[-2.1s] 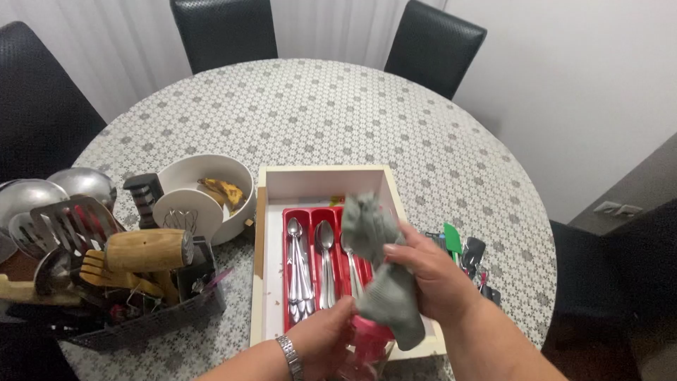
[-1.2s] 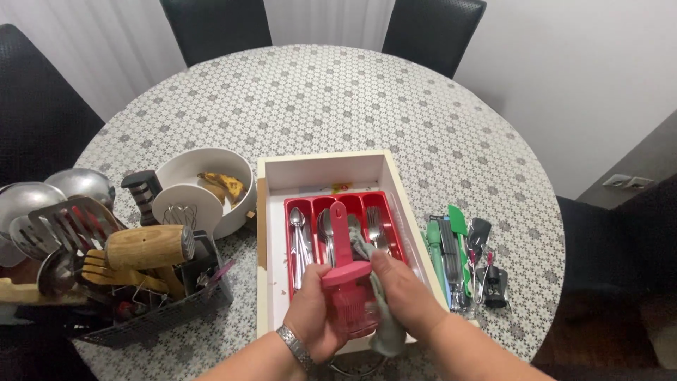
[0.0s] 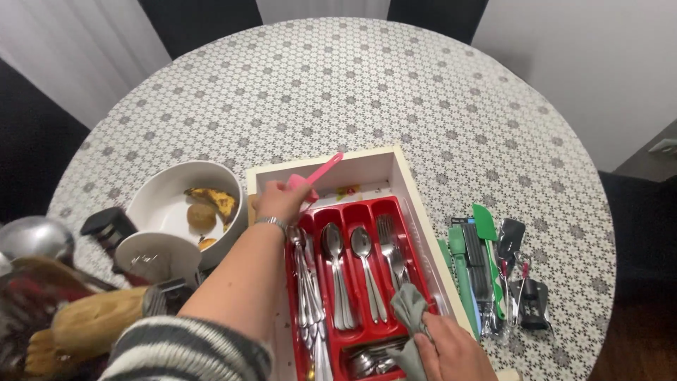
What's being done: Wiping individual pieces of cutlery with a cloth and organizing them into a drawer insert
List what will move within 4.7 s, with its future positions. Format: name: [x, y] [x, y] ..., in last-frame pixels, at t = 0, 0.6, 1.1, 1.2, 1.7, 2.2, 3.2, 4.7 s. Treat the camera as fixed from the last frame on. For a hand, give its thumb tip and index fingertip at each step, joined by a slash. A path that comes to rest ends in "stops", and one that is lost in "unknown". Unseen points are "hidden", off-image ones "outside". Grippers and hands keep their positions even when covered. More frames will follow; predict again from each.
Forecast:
grey-green cloth: [410, 323] [410, 329] [405, 323] [405, 332] [565, 298] [534, 312] [430, 352] [381, 296]
pink plastic strainer cup with handle: [304, 185] [308, 195] [301, 201] stops
black winged corkscrew: [532, 300] [532, 300] [532, 300] [532, 300] [532, 300] [516, 289] [348, 322] [353, 363]
left hand: [310, 194]/[288, 189] [317, 201]/[275, 194] [385, 202]/[363, 180] [407, 214]/[388, 186] [352, 331]/[335, 303] [336, 352]/[324, 318] [314, 293]/[391, 320] outside/[343, 353]
right hand: [418, 334]/[419, 322] [410, 362]/[416, 345] [417, 324]/[413, 318] [418, 321]/[414, 309] [568, 283]/[586, 282] [517, 304]/[550, 298] [435, 327]/[430, 305] [413, 302]/[404, 300]

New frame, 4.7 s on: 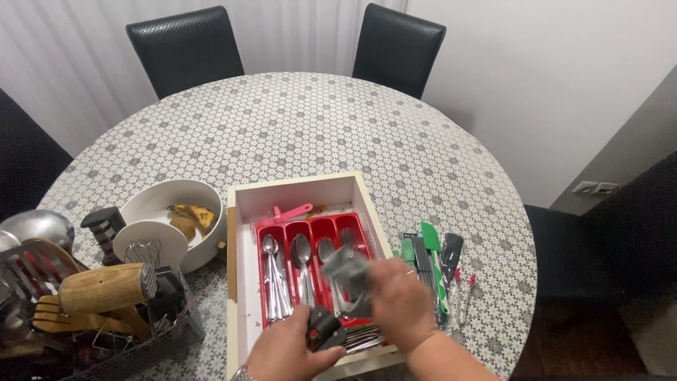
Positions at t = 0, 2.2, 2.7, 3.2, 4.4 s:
grey-green cloth: [349, 275] hidden hidden [380, 301] [403, 271]
black winged corkscrew: [326, 326] [339, 205] [326, 208] stops
pair of thin pink-tipped utensils: [463, 294] [463, 294] [463, 294] [463, 294] [388, 232]
left hand: [345, 356]/[318, 327] [337, 213]/[326, 203] [300, 205]/[299, 205] [291, 213]/[289, 208] [326, 295]/[343, 307]

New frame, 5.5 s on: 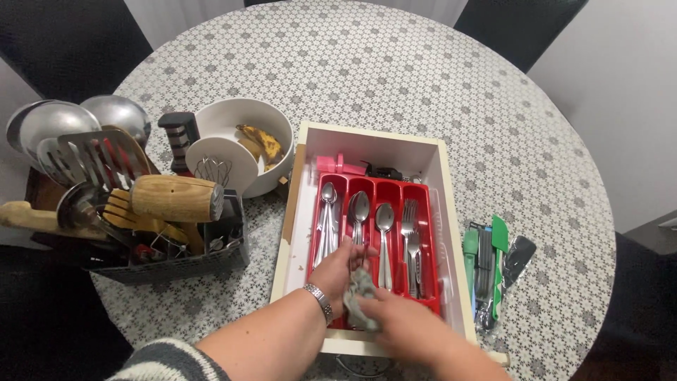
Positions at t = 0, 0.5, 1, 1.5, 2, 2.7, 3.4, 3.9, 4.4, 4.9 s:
grey-green cloth: [360, 298] [383, 319] [364, 317] [367, 316] [408, 294] [402, 296] [406, 289] [509, 273] [503, 302] [488, 315]
pair of thin pink-tipped utensils: [354, 262] [349, 265] [351, 264] [346, 265] [352, 227] [368, 169] [363, 172] stops
green spatula with green-white handle: [498, 259] [498, 259] [498, 259] [498, 259] [498, 259] [498, 259] [498, 259] [498, 259] [500, 258] [481, 265]
left hand: [346, 235]/[373, 256] [356, 235]/[353, 249] [340, 230]/[366, 251] [334, 235]/[366, 263] [355, 203]/[359, 228] [364, 173]/[374, 164] [379, 169]/[384, 170] [372, 299]/[379, 287] [343, 320]/[337, 317] unknown
right hand: [375, 332]/[349, 310] [407, 327]/[381, 330] [383, 338]/[367, 335] [396, 328]/[368, 321] [425, 319]/[417, 284] [407, 324]/[409, 302] [416, 315]/[413, 293] [515, 277]/[516, 277] [493, 301]/[504, 299] [468, 317]/[497, 316]

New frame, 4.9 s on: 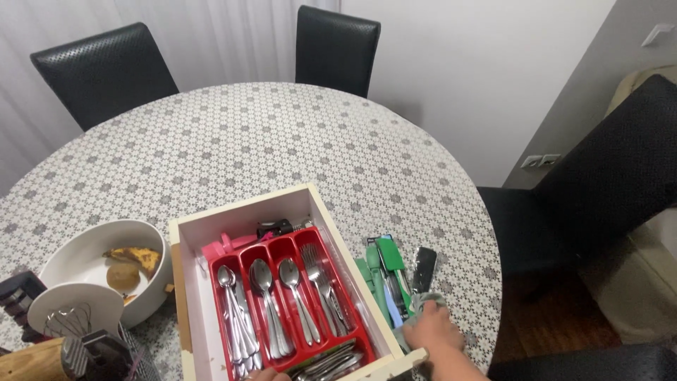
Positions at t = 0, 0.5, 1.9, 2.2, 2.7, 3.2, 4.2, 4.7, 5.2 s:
grey-green cloth: [419, 315] [435, 353] [305, 294] [402, 261] [314, 319] [293, 361] outside [296, 338] [347, 344]
green spatula with green-white handle: [398, 272] [417, 290] [325, 377] [328, 346] [334, 353] outside [271, 373] outside [224, 349]
right hand: [403, 328]/[427, 312] [422, 337]/[432, 341] [336, 336]/[315, 326] [421, 240]/[421, 228] [348, 334]/[332, 329] outside/[284, 366] [344, 365]/[304, 343] [304, 319]/[284, 305] [364, 353]/[357, 326]

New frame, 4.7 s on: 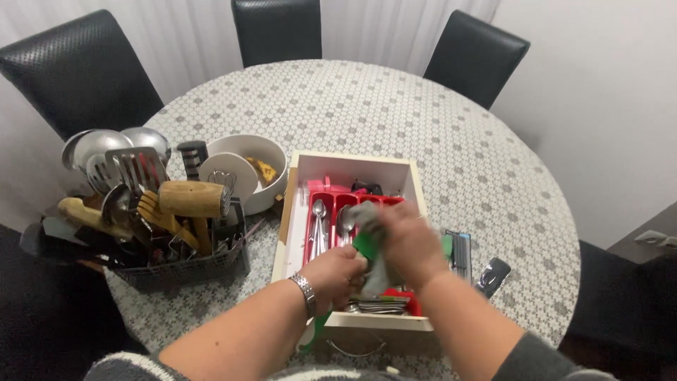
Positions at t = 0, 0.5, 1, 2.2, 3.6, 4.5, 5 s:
grey-green cloth: [370, 241] [395, 282] [389, 288] [442, 283] [498, 281] [404, 248] [404, 245]
green spatula with green-white handle: [347, 270] [303, 243] [298, 228] [299, 237] stops
sage green silicone brush: [446, 249] [446, 249] [446, 249] [438, 254] [491, 235] [395, 267] [380, 270]
left hand: [364, 268]/[361, 269] [307, 255]/[301, 238] [315, 263]/[304, 233] [348, 303]/[344, 294] [361, 301]/[353, 302] [366, 274]/[375, 313] [347, 288]/[348, 302]
right hand: [382, 230]/[369, 216] [408, 293]/[408, 273] [404, 302]/[401, 275] [431, 296]/[450, 280] [489, 275]/[500, 263] [415, 226]/[413, 235] [415, 229]/[414, 231]

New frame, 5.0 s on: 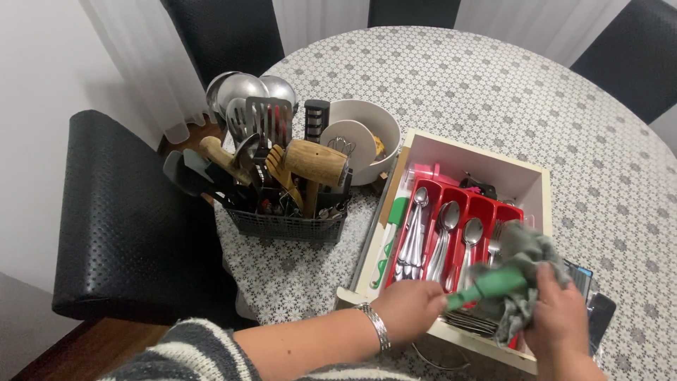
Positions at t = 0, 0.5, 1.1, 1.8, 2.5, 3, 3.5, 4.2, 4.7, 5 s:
grey-green cloth: [520, 275] [461, 289] [493, 270] [469, 286] [453, 325] [496, 312] [489, 311] [653, 340] [542, 318] [535, 319]
sage green silicone brush: [478, 291] [533, 255] [417, 222] [466, 306] [467, 211] [403, 213] [397, 217] [397, 208] stops
left hand: [445, 303]/[441, 316] [461, 301]/[452, 321] [431, 219]/[435, 233] [467, 323]/[454, 327] [458, 258]/[459, 272] [412, 258]/[403, 219] [402, 276]/[395, 232] [408, 267]/[402, 241] [395, 259]/[394, 239] [395, 259]/[393, 241]
right hand: [546, 264]/[537, 263] [477, 255]/[477, 289] [497, 272]/[504, 266] [484, 267]/[472, 279] [441, 301]/[432, 280] [485, 309]/[495, 315] [482, 304]/[490, 304] [653, 320]/[671, 333] [523, 334]/[539, 330] [536, 359]/[546, 328]

